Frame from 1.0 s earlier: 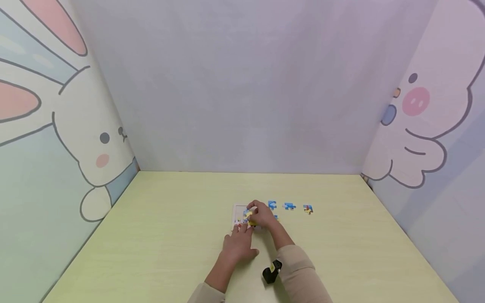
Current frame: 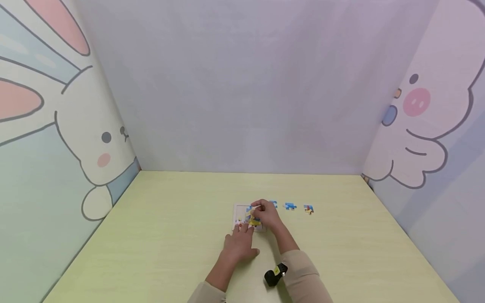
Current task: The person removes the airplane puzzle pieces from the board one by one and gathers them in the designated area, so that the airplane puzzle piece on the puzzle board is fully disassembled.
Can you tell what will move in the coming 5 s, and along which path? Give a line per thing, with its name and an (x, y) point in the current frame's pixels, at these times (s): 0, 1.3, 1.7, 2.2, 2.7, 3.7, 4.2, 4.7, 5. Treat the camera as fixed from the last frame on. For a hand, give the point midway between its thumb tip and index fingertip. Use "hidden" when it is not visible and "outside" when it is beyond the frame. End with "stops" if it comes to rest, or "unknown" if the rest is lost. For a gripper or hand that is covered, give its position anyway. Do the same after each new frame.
yellow and blue center puzzle piece: (252, 211) (290, 217) (294, 218) (293, 219) (292, 220) hidden hidden (292, 220) (292, 220)
right hand: (252, 212) (294, 213) (298, 218) (297, 219) (298, 219) (287, 219) (271, 217) (261, 219) (261, 220)

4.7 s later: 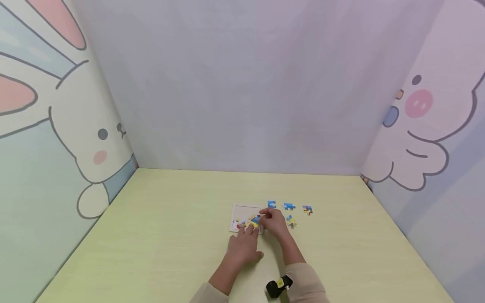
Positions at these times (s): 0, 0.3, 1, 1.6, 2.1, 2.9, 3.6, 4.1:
blue and yellow edge puzzle piece: (255, 219) (255, 219) (255, 219) (256, 218) (255, 218) (255, 218) (258, 218) (270, 216)
right hand: (260, 219) (259, 220) (258, 222) (259, 221) (260, 220) (259, 220) (263, 219) (275, 217)

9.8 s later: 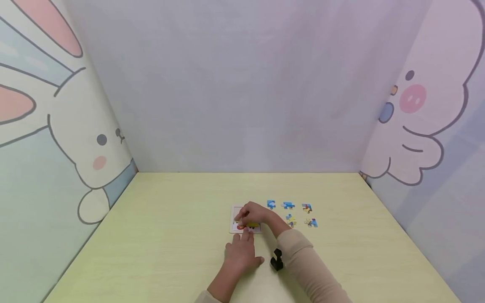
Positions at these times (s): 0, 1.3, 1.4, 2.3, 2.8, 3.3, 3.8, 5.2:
white and red corner puzzle piece: (237, 225) (239, 219) (239, 219) (251, 215) (264, 223) (275, 233) stops
left hand: (257, 251) (257, 250) (258, 250) (257, 251) (260, 252) (267, 251) stops
right hand: (236, 225) (240, 216) (240, 216) (252, 212) (268, 222) (279, 231) (279, 234) (254, 219)

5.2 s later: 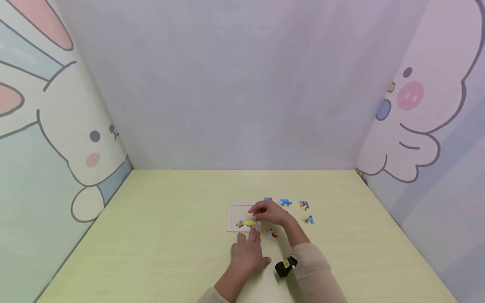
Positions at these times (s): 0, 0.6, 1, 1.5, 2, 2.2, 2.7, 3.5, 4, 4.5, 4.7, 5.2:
red, yellow and white edge puzzle piece: (242, 224) (242, 224) (242, 224) (242, 223) (241, 224) (241, 222) (242, 220) (254, 222) (273, 220) (290, 223) (293, 227) (293, 233)
left hand: (265, 250) (264, 249) (263, 248) (263, 248) (264, 248) (263, 247) (264, 249) (264, 249) (262, 248) (248, 234) (243, 228) (238, 222)
right hand: (252, 217) (243, 221) (242, 225) (241, 224) (241, 222) (243, 220) (245, 218) (259, 220) (280, 219) (296, 223) (299, 228) (299, 233)

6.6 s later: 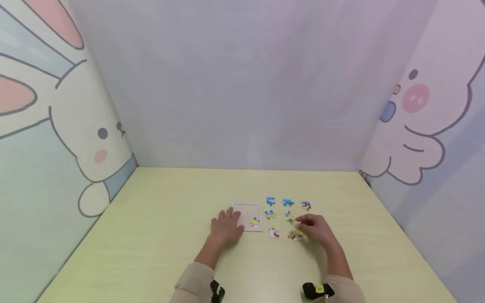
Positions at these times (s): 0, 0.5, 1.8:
right hand: (299, 228) (281, 222) (256, 224)

